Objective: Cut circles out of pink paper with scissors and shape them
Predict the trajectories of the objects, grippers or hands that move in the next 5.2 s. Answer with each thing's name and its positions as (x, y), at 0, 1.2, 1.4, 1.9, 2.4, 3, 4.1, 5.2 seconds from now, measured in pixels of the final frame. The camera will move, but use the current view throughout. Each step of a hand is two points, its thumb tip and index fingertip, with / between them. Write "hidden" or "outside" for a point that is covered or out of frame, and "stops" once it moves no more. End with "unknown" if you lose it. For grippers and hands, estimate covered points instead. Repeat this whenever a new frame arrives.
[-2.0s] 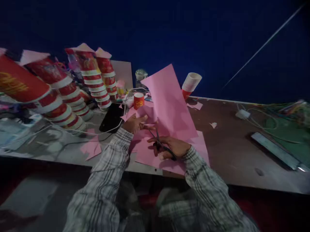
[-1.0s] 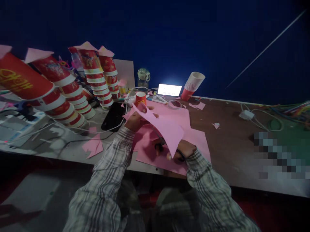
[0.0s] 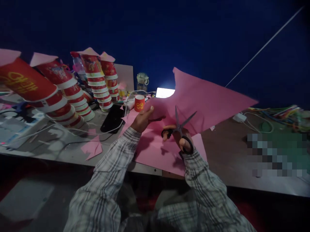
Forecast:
black-handled scissors: (179, 129) (185, 157) (193, 167) (178, 130) (173, 137) (176, 136) (170, 131) (169, 128)
pink paper sheet: (201, 103) (205, 150) (200, 142) (169, 139) (180, 116) (172, 112) (178, 106) (177, 105)
left hand: (155, 106)/(159, 105) (172, 121)/(176, 123) (172, 134)/(173, 136) (152, 122)/(155, 125) (152, 121)/(158, 124) (151, 122)/(156, 123) (155, 120)/(157, 120) (157, 121)/(157, 121)
right hand: (181, 142)/(164, 128) (187, 165)/(177, 149) (200, 198)/(174, 166) (176, 132)/(168, 132) (175, 138)/(164, 141) (178, 136)/(168, 141) (169, 133)/(163, 136) (166, 129)/(166, 135)

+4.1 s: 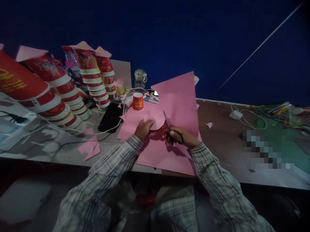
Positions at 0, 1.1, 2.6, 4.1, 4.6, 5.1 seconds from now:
pink paper sheet: (178, 104) (176, 103) (176, 104) (175, 107) (174, 108) (172, 111)
right hand: (169, 131)/(163, 135) (166, 128)/(165, 133) (165, 130)/(167, 136) (163, 133)/(164, 135) stops

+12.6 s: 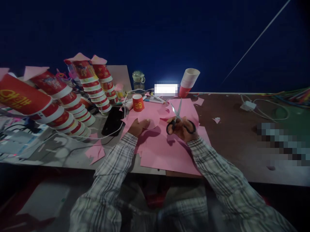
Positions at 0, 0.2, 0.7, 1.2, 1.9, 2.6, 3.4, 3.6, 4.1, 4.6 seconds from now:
black-handled scissors: (178, 120) (172, 122) (171, 123) (168, 126) (167, 127) (167, 127) (167, 129) (166, 129) (167, 130) (172, 123)
pink paper sheet: (178, 113) (176, 110) (168, 112) (161, 111) stops
pink paper circle: hidden hidden (151, 119) (153, 121) (153, 122) (153, 122) (151, 124) stops
left hand: (150, 119)/(150, 118) (149, 119)/(148, 117) (153, 121)/(151, 120) (155, 121)/(153, 123) (154, 123)/(151, 127) (154, 123)/(150, 127) (152, 124)/(149, 126) (151, 124)/(148, 126) (149, 125)/(148, 124) (150, 126)/(147, 125)
right hand: (184, 114)/(168, 122) (170, 121)/(165, 126) (164, 128)/(164, 127) (162, 132)/(164, 131) (161, 132)/(165, 132) (161, 132)/(165, 133) (162, 135)/(166, 135) (161, 135)/(166, 136) (162, 136)/(166, 137) (167, 128)/(167, 128)

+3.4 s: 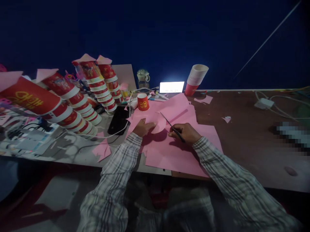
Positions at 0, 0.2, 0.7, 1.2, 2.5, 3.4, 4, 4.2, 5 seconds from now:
black-handled scissors: (173, 128) (172, 128) (172, 129) (178, 122) (180, 118) (173, 123) stops
pink paper circle: (156, 123) (156, 123) (155, 124) (155, 125) (165, 120) (158, 117) stops
left hand: (157, 123)/(155, 125) (156, 123)/(153, 125) (154, 124)/(153, 123) (155, 126)/(153, 124) (168, 126)/(165, 125) (162, 120)/(160, 122) stops
right hand: (167, 134)/(171, 134) (167, 135)/(172, 135) (167, 136)/(172, 137) (173, 127)/(173, 127) (171, 124)/(175, 118) (166, 127)/(168, 129) (166, 127)/(169, 129) (166, 126)/(169, 129) (165, 127)/(171, 131)

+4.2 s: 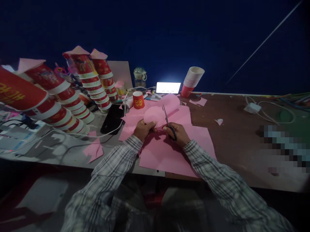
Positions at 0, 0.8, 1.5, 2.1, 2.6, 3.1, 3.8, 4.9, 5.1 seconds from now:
black-handled scissors: (168, 124) (168, 125) (178, 118) (175, 120) (168, 124) (167, 125) (167, 125) (173, 121) (173, 120)
pink paper circle: (155, 117) (154, 117) (162, 127) (161, 124) (153, 118) stops
left hand: (159, 122)/(156, 124) (157, 121)/(155, 124) (164, 131)/(163, 122) (161, 124)/(159, 122) (153, 118)/(150, 118) (153, 118)/(151, 119) (154, 118)/(151, 119) (152, 118)/(149, 118) (150, 118)/(149, 118)
right hand: (161, 127)/(164, 130) (160, 128)/(166, 132) (170, 124)/(170, 117) (165, 126)/(169, 120) (161, 129)/(163, 129) (160, 130)/(163, 130) (160, 129)/(163, 130) (166, 123)/(166, 126) (166, 123)/(166, 122)

